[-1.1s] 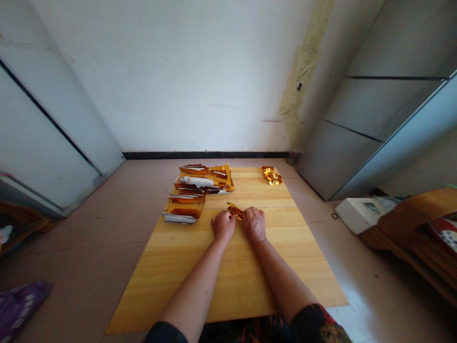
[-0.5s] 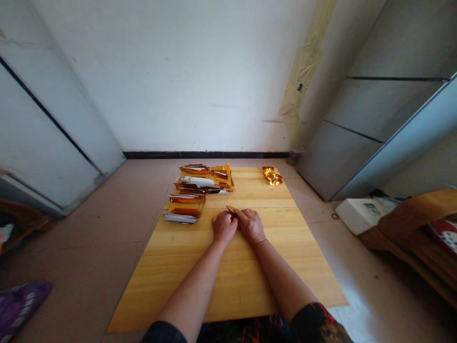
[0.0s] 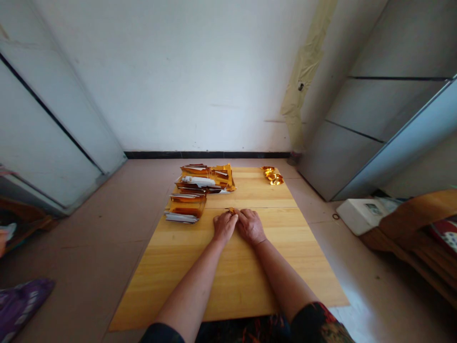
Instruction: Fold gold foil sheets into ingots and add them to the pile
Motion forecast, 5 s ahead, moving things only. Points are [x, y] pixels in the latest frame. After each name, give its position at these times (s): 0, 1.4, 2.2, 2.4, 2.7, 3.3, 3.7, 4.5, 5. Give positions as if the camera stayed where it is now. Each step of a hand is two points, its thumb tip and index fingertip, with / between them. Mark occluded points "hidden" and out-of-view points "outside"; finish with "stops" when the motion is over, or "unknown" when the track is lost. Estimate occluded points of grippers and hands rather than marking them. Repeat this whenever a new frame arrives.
folded gold foil sheet: [231, 211] [235, 215] [236, 214] [236, 215] [237, 217] [235, 223] [235, 224] [239, 225] [232, 224]
left hand: [235, 215]/[237, 220] [234, 211]/[232, 214] [233, 214]/[233, 216] [233, 218]/[233, 218] [234, 220]/[232, 226] [230, 224]/[225, 224] [229, 226]/[231, 229] stops
right hand: [238, 219]/[233, 210] [240, 212]/[239, 213] [241, 216]/[241, 209] [241, 216]/[241, 209] [242, 219]/[241, 214] [242, 222]/[238, 221] [240, 222]/[239, 226] [250, 227]/[249, 232] [240, 225]/[236, 225]

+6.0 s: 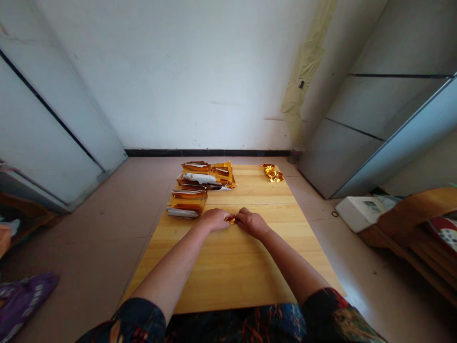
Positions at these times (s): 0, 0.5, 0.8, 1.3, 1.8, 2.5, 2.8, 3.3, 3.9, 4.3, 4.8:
left hand: [230, 223]/[233, 219] [230, 221]/[233, 221] [230, 215]/[231, 221] [229, 218]/[234, 214] [231, 216]/[229, 218] [235, 213]/[232, 211] [237, 219]/[234, 212] [232, 218]/[231, 214] [234, 212]/[231, 211] [230, 217]/[234, 212] [230, 218]/[233, 215]
right hand: [238, 221]/[235, 220] [240, 219]/[238, 220] [240, 214]/[240, 217] [242, 214]/[237, 214] [243, 210]/[239, 207] [240, 213]/[240, 211] [241, 214]/[241, 214] [241, 218]/[236, 213] [238, 218]/[233, 217] [239, 220]/[232, 220] [239, 222]/[234, 217]

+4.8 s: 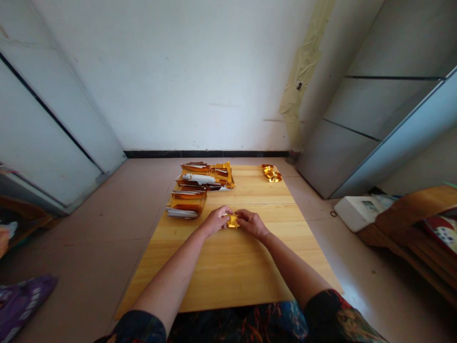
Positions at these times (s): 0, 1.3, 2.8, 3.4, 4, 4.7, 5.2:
left hand: [229, 218]/[232, 215] [229, 221]/[230, 226] [226, 235]/[233, 229] [224, 231]/[232, 227] [227, 223]/[227, 223] [226, 221]/[224, 217] [227, 215]/[226, 215]
right hand: [238, 222]/[233, 217] [238, 223]/[239, 225] [252, 224]/[250, 223] [235, 224]/[234, 224] [235, 223]/[234, 223] [234, 221]/[235, 222] [234, 215]/[237, 219]

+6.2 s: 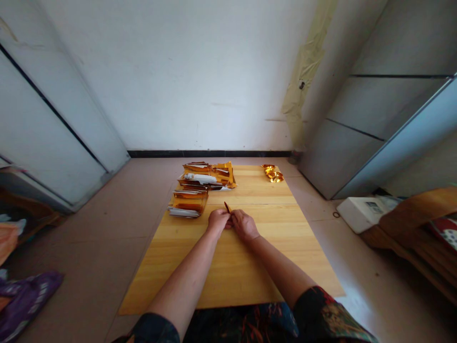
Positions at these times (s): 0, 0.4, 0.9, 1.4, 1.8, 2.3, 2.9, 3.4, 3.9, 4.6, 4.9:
folded gold foil sheet: [228, 211] [229, 211] [230, 213] [230, 216] [232, 216] [232, 217] [233, 216] [233, 214] [237, 210] [246, 208] [246, 214]
left hand: [231, 214]/[232, 215] [232, 215]/[232, 216] [231, 218]/[233, 219] [228, 216]/[230, 220] [227, 215]/[229, 220] [230, 214]/[229, 218] [229, 215]/[229, 220] [231, 218]/[229, 223] [236, 215]/[234, 219] stops
right hand: [234, 215]/[231, 217] [232, 213]/[232, 211] [229, 213]/[232, 211] [233, 214]/[231, 213] [236, 213]/[233, 218] [236, 213]/[237, 217] [238, 213]/[237, 217] [239, 210]/[237, 213] [241, 211]/[241, 211] [254, 208]/[250, 207] [253, 212]/[249, 214]

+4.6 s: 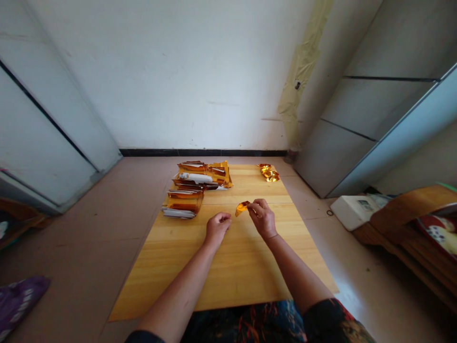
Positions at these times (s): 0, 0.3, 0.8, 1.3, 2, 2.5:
folded gold foil sheet: [242, 208] [242, 213] [242, 215] [243, 214] [274, 186] [274, 183]
left hand: [233, 219]/[232, 218] [234, 211]/[234, 219] [235, 212]/[235, 218] [238, 209]/[236, 216] [233, 218]/[235, 222] [233, 219]/[235, 223]
right hand: [250, 207]/[246, 207] [250, 212]/[246, 214] [249, 214]/[247, 212] [256, 209]/[254, 211] [282, 185]/[281, 185] [281, 184]/[281, 185]

